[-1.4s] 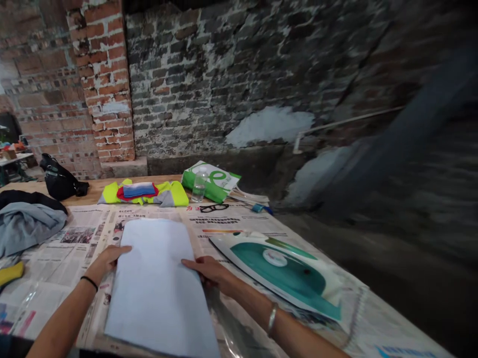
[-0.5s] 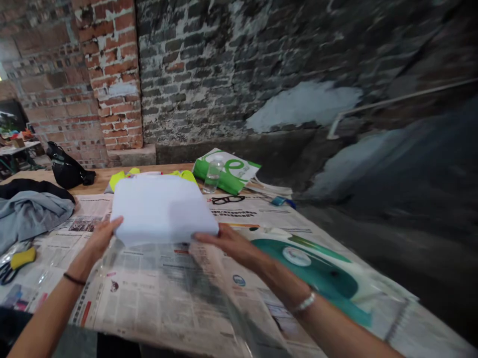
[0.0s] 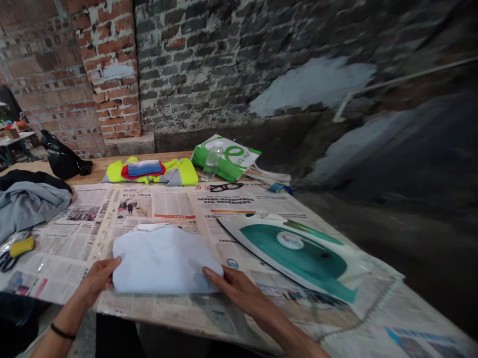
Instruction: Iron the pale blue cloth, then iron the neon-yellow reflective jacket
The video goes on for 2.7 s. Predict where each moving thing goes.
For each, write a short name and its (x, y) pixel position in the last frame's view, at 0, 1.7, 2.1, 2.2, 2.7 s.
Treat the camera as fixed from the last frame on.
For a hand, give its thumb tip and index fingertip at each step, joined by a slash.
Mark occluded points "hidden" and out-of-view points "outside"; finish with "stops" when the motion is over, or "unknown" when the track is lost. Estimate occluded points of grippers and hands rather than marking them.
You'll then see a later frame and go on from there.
pale blue cloth: (164, 261) (146, 214) stops
folded red, white and blue shirt: (143, 169) (145, 170) (145, 162) (146, 163) (142, 210)
left hand: (123, 257)/(126, 268) (133, 169)/(130, 171) (131, 156)/(129, 154) (131, 154)/(130, 148) (158, 189)/(168, 188)

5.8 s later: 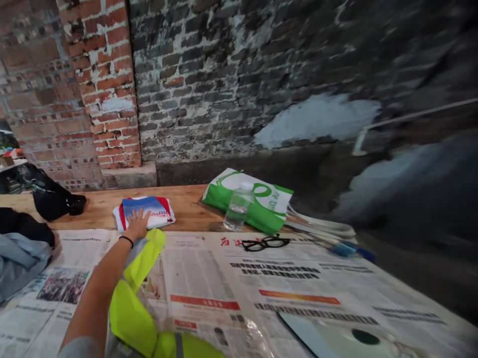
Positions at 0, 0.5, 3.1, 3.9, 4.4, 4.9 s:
folded red, white and blue shirt: (146, 212) (153, 205) stops
left hand: (149, 224)/(147, 210) (141, 270)/(132, 247) unknown

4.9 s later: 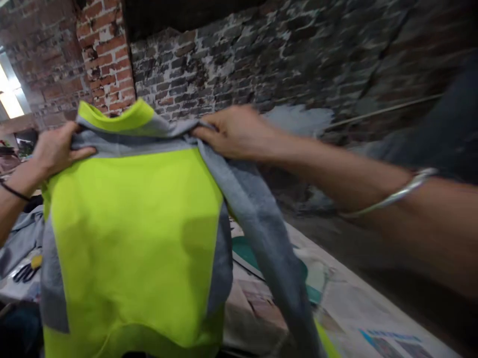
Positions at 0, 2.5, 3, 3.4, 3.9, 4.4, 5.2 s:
neon-yellow and grey jacket: (138, 239) (150, 265) (146, 261) (148, 251) (156, 261) (156, 261) (160, 268)
left hand: (98, 153)/(80, 133) (116, 211)/(113, 209) (95, 245)/(96, 248) unknown
right hand: (192, 132)/(201, 145) (191, 211)/(195, 215) (210, 257)/(202, 257) (253, 171)/(248, 174) (251, 206)/(264, 210) (208, 305)/(215, 295) (224, 304)/(221, 299)

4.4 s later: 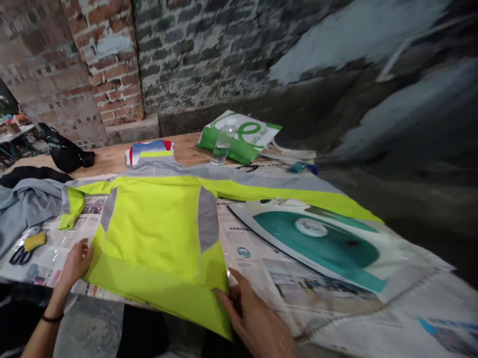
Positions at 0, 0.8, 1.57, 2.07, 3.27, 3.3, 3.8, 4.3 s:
neon-yellow and grey jacket: (157, 234) (162, 245) (156, 215) (165, 237) stops
left hand: (90, 246)/(88, 240) (96, 258)/(97, 245) (128, 177)/(125, 176) (140, 188)/(138, 180) (149, 192)/(146, 183) (146, 195)/(144, 186) (124, 265)/(124, 245) (141, 311)/(149, 304)
right hand: (220, 287)/(225, 270) (243, 291)/(235, 280) (180, 166)/(182, 169) (174, 178)/(178, 170) (190, 215)/(195, 202) (190, 218)/(196, 204) (191, 288)/(184, 258) (198, 322)/(185, 317)

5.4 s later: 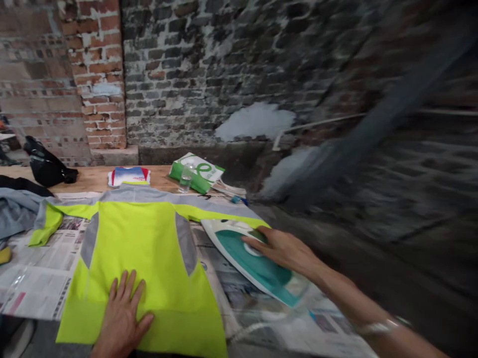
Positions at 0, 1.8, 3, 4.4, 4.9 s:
teal and white iron: (255, 258) (158, 211) (141, 209) (164, 228) (164, 228)
braided iron power cord: (265, 323) (193, 252) (178, 278) (220, 293) (247, 346)
left hand: (149, 311)/(145, 282) (160, 316)/(157, 290) (97, 288)/(88, 268) (97, 269)/(89, 256) (98, 263)/(90, 251)
right hand: (244, 233)/(250, 234) (156, 203)/(155, 200) (143, 197)/(142, 197) (216, 306)/(221, 326) (221, 352)/outside

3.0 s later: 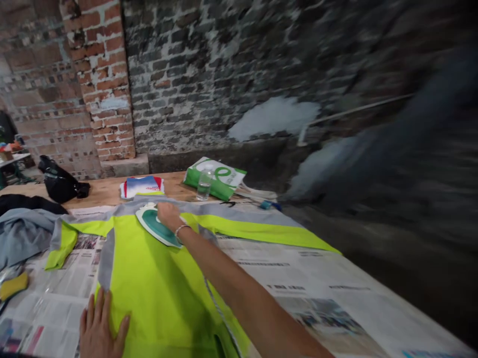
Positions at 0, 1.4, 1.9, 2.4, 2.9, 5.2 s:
teal and white iron: (161, 225) (193, 250) stops
braided iron power cord: (223, 318) (254, 330) outside outside outside outside
left hand: (119, 318)/(108, 294) (118, 297)/(107, 280) (119, 290)/(109, 274) stops
right hand: (162, 211)/(160, 211) outside outside outside outside unknown

